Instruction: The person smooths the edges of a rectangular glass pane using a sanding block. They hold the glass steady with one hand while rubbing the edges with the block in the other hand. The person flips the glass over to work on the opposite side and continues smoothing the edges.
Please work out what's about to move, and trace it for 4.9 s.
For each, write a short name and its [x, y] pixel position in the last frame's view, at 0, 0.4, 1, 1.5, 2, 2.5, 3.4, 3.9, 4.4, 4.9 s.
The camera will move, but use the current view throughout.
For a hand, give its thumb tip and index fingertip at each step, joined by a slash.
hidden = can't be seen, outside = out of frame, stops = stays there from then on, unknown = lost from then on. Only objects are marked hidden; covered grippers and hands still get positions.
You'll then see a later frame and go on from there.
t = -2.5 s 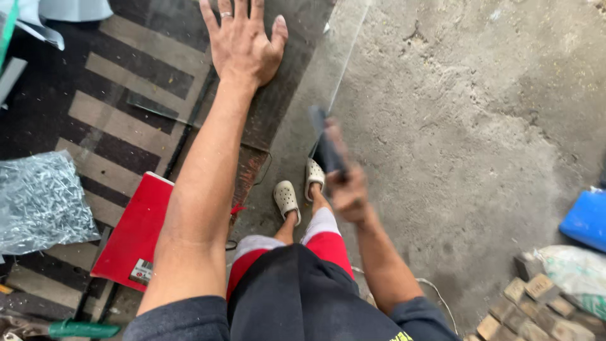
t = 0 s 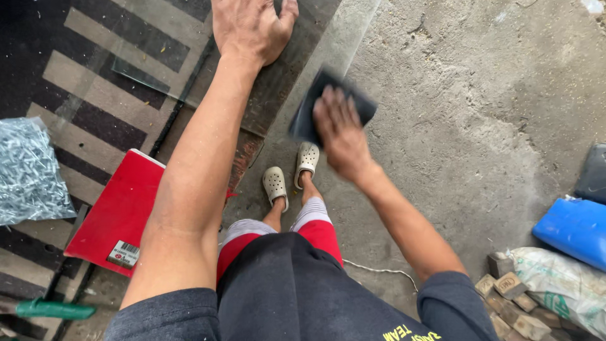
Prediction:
dark folded sandpaper block: [331, 109] [324, 136] [329, 136] [346, 87] [329, 136] [339, 109] [367, 48] [362, 45] [368, 35] [374, 25]
right hand: [330, 131]/[319, 102] [324, 147]/[316, 120] [321, 154]/[315, 130] [336, 116]/[331, 85] [326, 150]/[309, 132] [335, 128]/[322, 103] [381, 61]/[370, 36] [373, 56]/[368, 55] [397, 27]/[372, 20] [395, 22]/[377, 20]

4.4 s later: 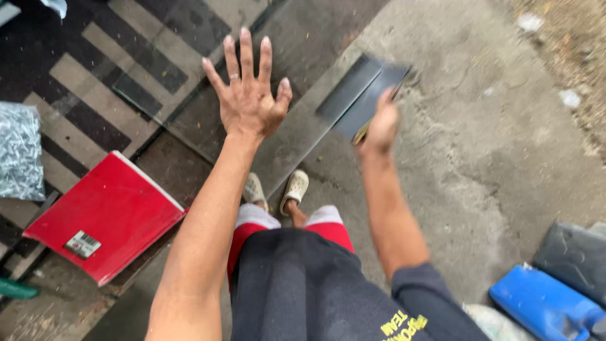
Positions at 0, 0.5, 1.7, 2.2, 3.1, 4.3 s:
dark folded sandpaper block: [364, 98] [372, 88] [371, 108] [374, 112] [365, 94] [370, 67]
right hand: [390, 99]/[370, 84] [390, 91]/[376, 83] [396, 101]/[383, 84] [398, 104]/[389, 82] [380, 87]/[371, 84] [366, 94]/[386, 63]

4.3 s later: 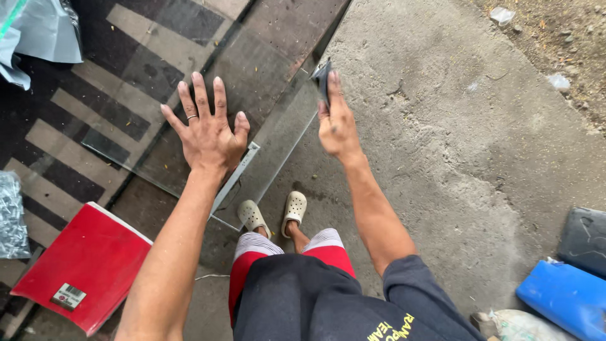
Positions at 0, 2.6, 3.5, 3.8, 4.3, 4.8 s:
dark folded sandpaper block: [322, 83] [260, 198] [269, 208] [273, 199] [294, 155] [271, 191]
left hand: [239, 119]/[216, 83] [252, 104]/[233, 89] [252, 106]/[226, 68] [254, 101]/[227, 63] [255, 106]/[233, 69] [257, 106]/[236, 67]
right hand: [324, 109]/[336, 77] [288, 209]/[273, 197] [285, 210]/[282, 196] [284, 196]/[282, 186] [294, 162]/[279, 173] [299, 166]/[286, 163]

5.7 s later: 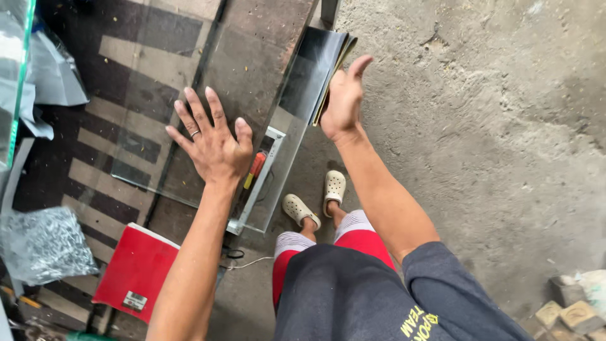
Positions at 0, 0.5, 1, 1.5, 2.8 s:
dark folded sandpaper block: [316, 76] [281, 176] [271, 212] [266, 220] [272, 211]
left hand: [239, 122]/[207, 89] [233, 115]/[195, 88] [231, 116]/[199, 92] [227, 118]/[195, 93] [227, 115]/[190, 88]
right hand: [377, 63]/[345, 92] [316, 170]/[291, 169] [312, 205]/[282, 197] [316, 199]/[275, 195] [312, 209]/[275, 195]

